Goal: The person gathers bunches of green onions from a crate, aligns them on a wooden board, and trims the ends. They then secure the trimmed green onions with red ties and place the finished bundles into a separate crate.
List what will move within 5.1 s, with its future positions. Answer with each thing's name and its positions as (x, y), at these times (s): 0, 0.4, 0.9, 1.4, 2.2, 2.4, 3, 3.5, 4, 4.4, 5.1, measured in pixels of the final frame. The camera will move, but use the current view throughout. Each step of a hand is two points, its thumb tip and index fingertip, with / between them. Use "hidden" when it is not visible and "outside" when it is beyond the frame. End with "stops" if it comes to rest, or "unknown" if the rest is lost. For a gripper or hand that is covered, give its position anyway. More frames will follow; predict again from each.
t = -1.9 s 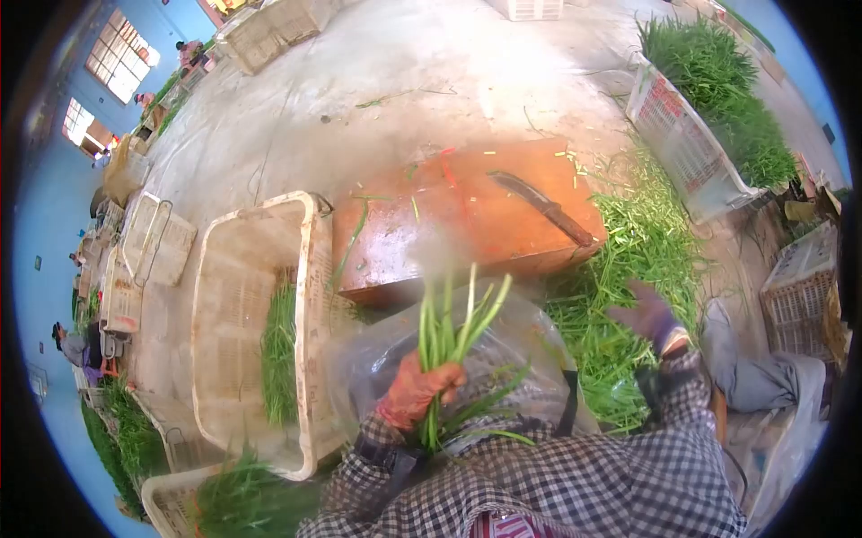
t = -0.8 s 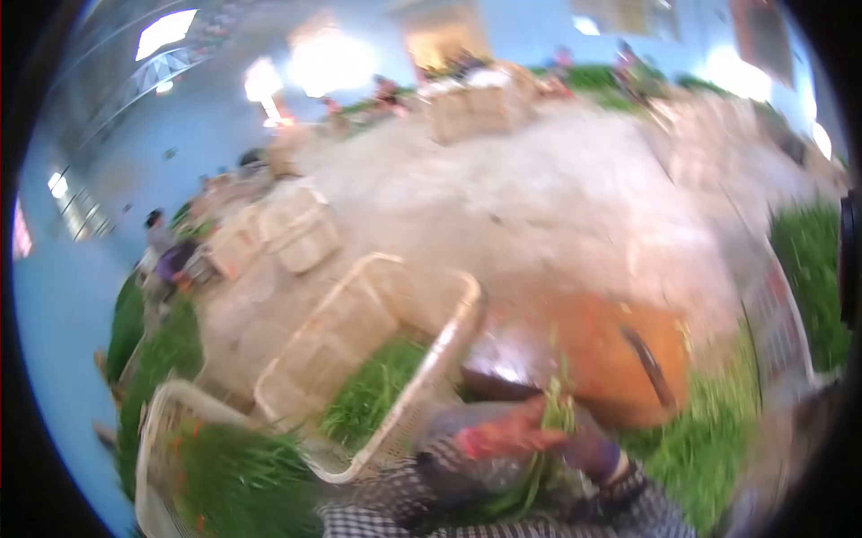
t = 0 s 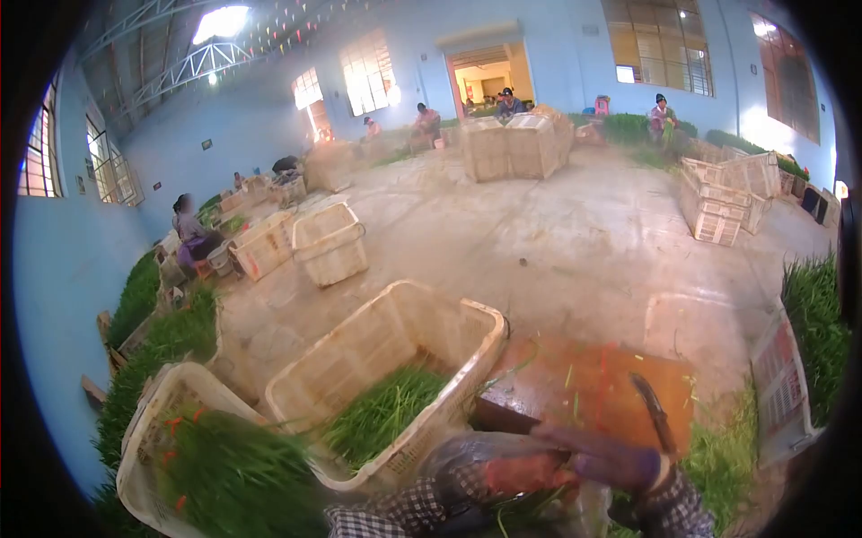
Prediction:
small bunch of green onions: (545, 487) (522, 428) (423, 343) (416, 357) (446, 347) (510, 356) (587, 327) (612, 389) (618, 395) (640, 399) (631, 393)
left hand: (569, 479)/(579, 478) (554, 411)/(567, 394) (430, 276)/(439, 270) (408, 280)/(412, 270) (455, 282)/(450, 255) (533, 300)/(520, 255) (550, 326)/(548, 307) (582, 368)/(579, 356) (600, 388)/(607, 374) (601, 384)/(605, 374) (371, 481)/(363, 472)
right hand: (557, 477)/(534, 440) (539, 409)/(528, 364) (540, 393)/(543, 357) (523, 441)/(516, 426) (544, 390)/(554, 351) (508, 354)/(532, 281) (618, 337)/(619, 332) (633, 391)/(633, 392) (633, 388)/(632, 389) (616, 397)/(619, 373) (575, 430)/(576, 422)

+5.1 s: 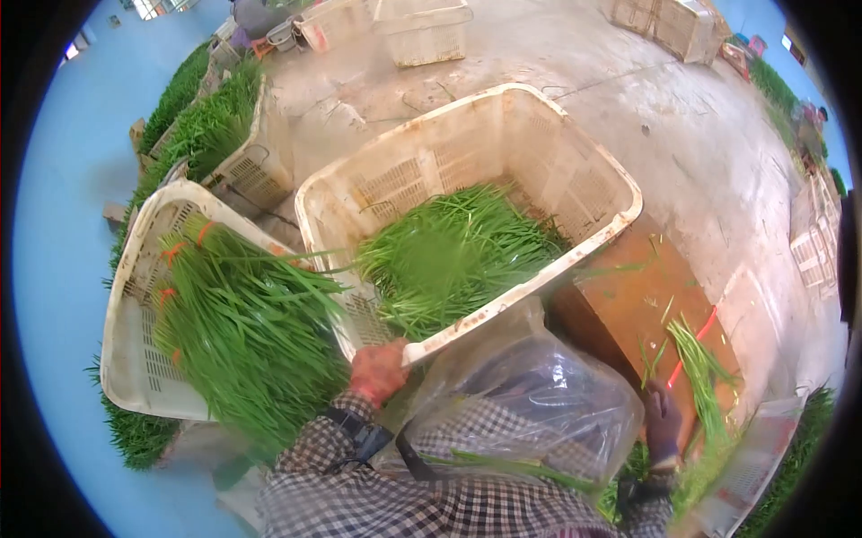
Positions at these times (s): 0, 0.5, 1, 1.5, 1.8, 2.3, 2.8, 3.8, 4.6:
thick bunch of green onions: hidden hidden hidden hidden hidden hidden (442, 327) (438, 297) (521, 248)
stained cream plastic crate of loose green onions: (465, 226) (442, 234) (447, 228) (469, 209) stops
left hand: (411, 369)/(404, 350) (405, 364)/(399, 354) (414, 348)/(417, 327) (378, 278)/(370, 262) (398, 273)/(394, 264) (403, 319)/(400, 312) (441, 344)/(441, 340) (444, 314)/(451, 317) (447, 327)/(450, 318)
right hand: (655, 398)/(657, 385) (617, 389)/(619, 371) (586, 378)/(593, 351) (591, 339)/(593, 333) (585, 333)/(586, 332) (593, 340)/(589, 330) (594, 338)/(589, 332) (450, 289)/(427, 249) (525, 191)/(520, 182)

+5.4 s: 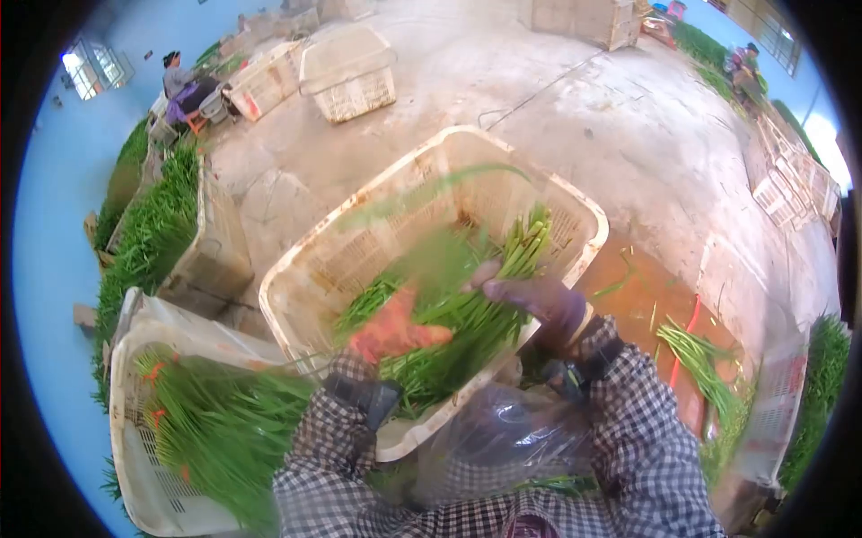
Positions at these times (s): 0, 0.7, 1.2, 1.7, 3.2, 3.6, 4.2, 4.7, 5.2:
thick bunch of green onions: (474, 312) (556, 337) (503, 329) (599, 383) (622, 451) (622, 460) (627, 483) (609, 440) (603, 426)
left hand: (448, 338)/(438, 273) (545, 405)/(547, 379) (520, 392)/(521, 353) (581, 435)/(587, 403) (604, 496)/(607, 472) (601, 496)/(603, 482) (601, 503)/(615, 474) (592, 480)/(592, 465) (590, 477)/(584, 458)
right hand: (494, 289)/(480, 280) (626, 237)/(608, 235) (711, 453)/(713, 442) (606, 435)/(605, 378) (659, 462)/(690, 406) (709, 447)/(712, 434) (660, 463)/(670, 439) (692, 495)/(700, 483) (641, 487)/(650, 461)

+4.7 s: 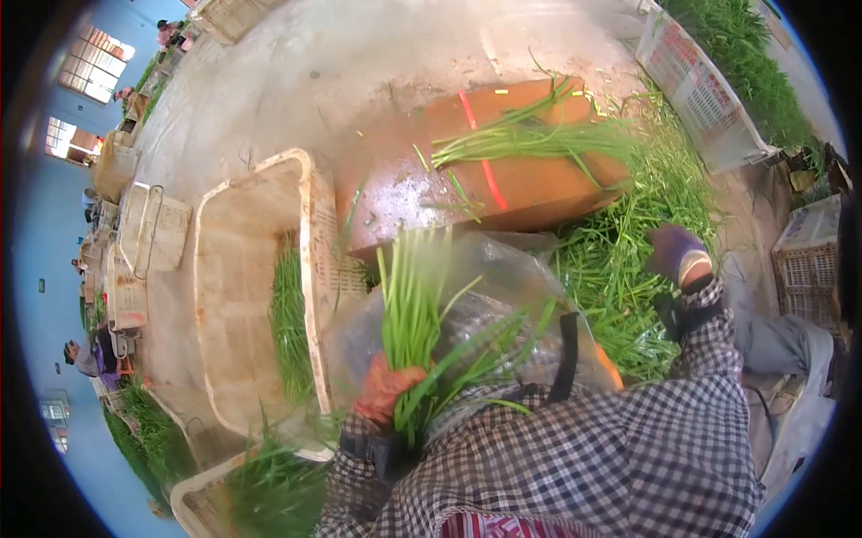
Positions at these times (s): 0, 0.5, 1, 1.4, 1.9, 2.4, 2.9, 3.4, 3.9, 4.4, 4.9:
thick bunch of green onions: (411, 323) (368, 325) (378, 318) (377, 314) (374, 340) (417, 322) (430, 324) (429, 332) (430, 332) (409, 331) (418, 335)
left hand: (422, 373)/(428, 352) (398, 378)/(395, 359) (396, 365)/(399, 337) (397, 358)/(403, 324) (421, 368)/(408, 334) (445, 384)/(445, 353) (448, 385)/(455, 361) (453, 390)/(456, 359) (451, 395)/(456, 363) (435, 377)/(438, 353) (449, 386)/(453, 355)
right hand: (652, 260)/(654, 237) (554, 313)/(531, 283) (537, 308)/(530, 299) (460, 318)/(411, 303) (414, 357)/(352, 316) (509, 204)/(487, 195) (580, 265)/(580, 237) (455, 305)/(440, 282) (614, 168)/(611, 187) (559, 280)/(528, 278) (439, 319)/(412, 283)

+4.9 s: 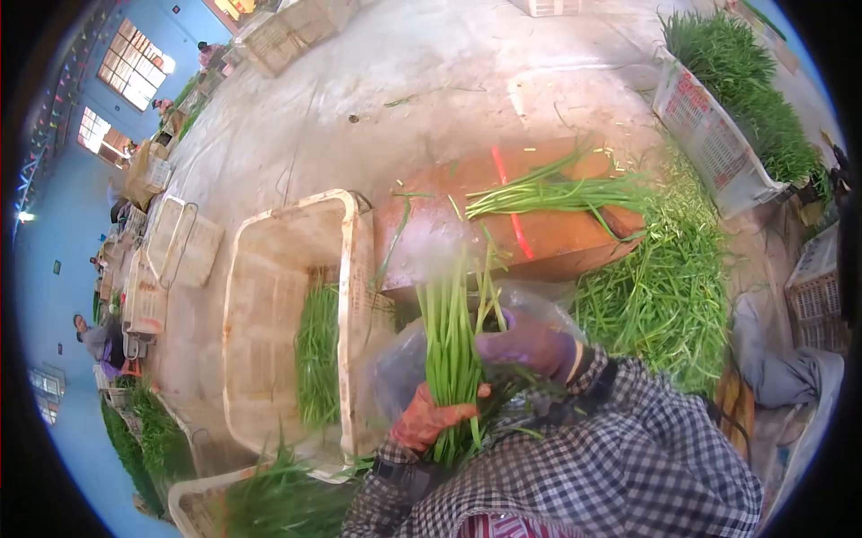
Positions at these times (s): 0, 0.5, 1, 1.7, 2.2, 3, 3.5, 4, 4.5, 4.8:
thick bunch of green onions: (453, 360) (471, 361) (459, 373) (471, 363) (457, 365) (454, 389) (451, 373) (450, 386) (432, 422) (410, 419)
left hand: (476, 409)/(481, 382) (460, 412)/(455, 362) (323, 315)/(298, 294) (501, 374)/(493, 330) (482, 357)/(480, 325) (474, 344)/(478, 328) (465, 354)/(467, 336) (459, 353)/(465, 355) (435, 371)/(442, 355) (387, 368)/(389, 340)
right hand: (474, 344)/(451, 315) (469, 323)/(442, 306) (455, 346)/(433, 321) (461, 337)/(457, 304) (572, 321)/(563, 284) (440, 342)/(419, 316) (440, 264)/(436, 252) (411, 274)/(399, 273) (371, 420)/(322, 381) (349, 414)/(297, 358)

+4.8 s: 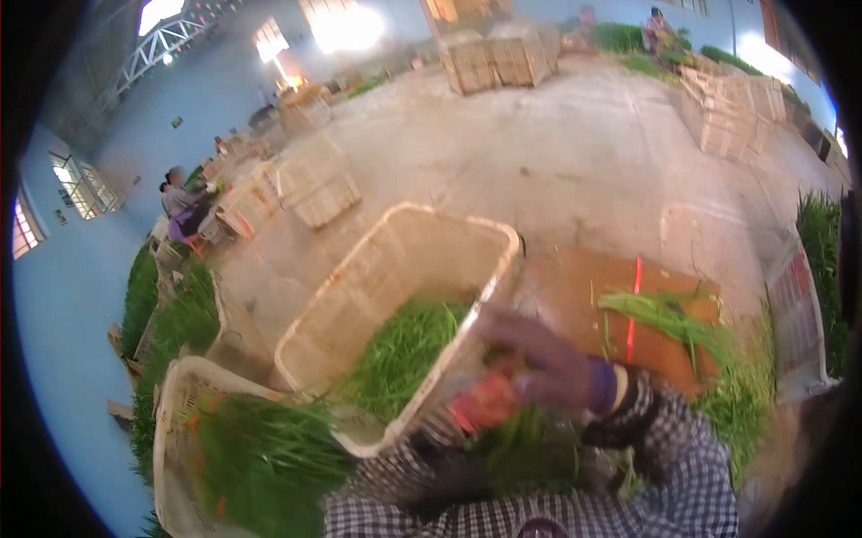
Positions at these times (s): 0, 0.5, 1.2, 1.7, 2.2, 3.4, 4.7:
thick bunch of green onions: (519, 424) (345, 287) (351, 301) (409, 308) (369, 303) (359, 290) (451, 359)
left hand: (531, 376)/(538, 357) (326, 216)/(333, 210) (310, 258)/(312, 255) (402, 291)/(399, 276) (334, 290)/(330, 262) (334, 287)/(312, 263) (418, 455)/(420, 444)
right hand: (517, 388)/(494, 329) (577, 341)/(552, 333) (483, 366)/(466, 371) (413, 317)/(414, 294) (445, 311)/(436, 270) (442, 351)/(429, 361) (524, 286)/(518, 289)

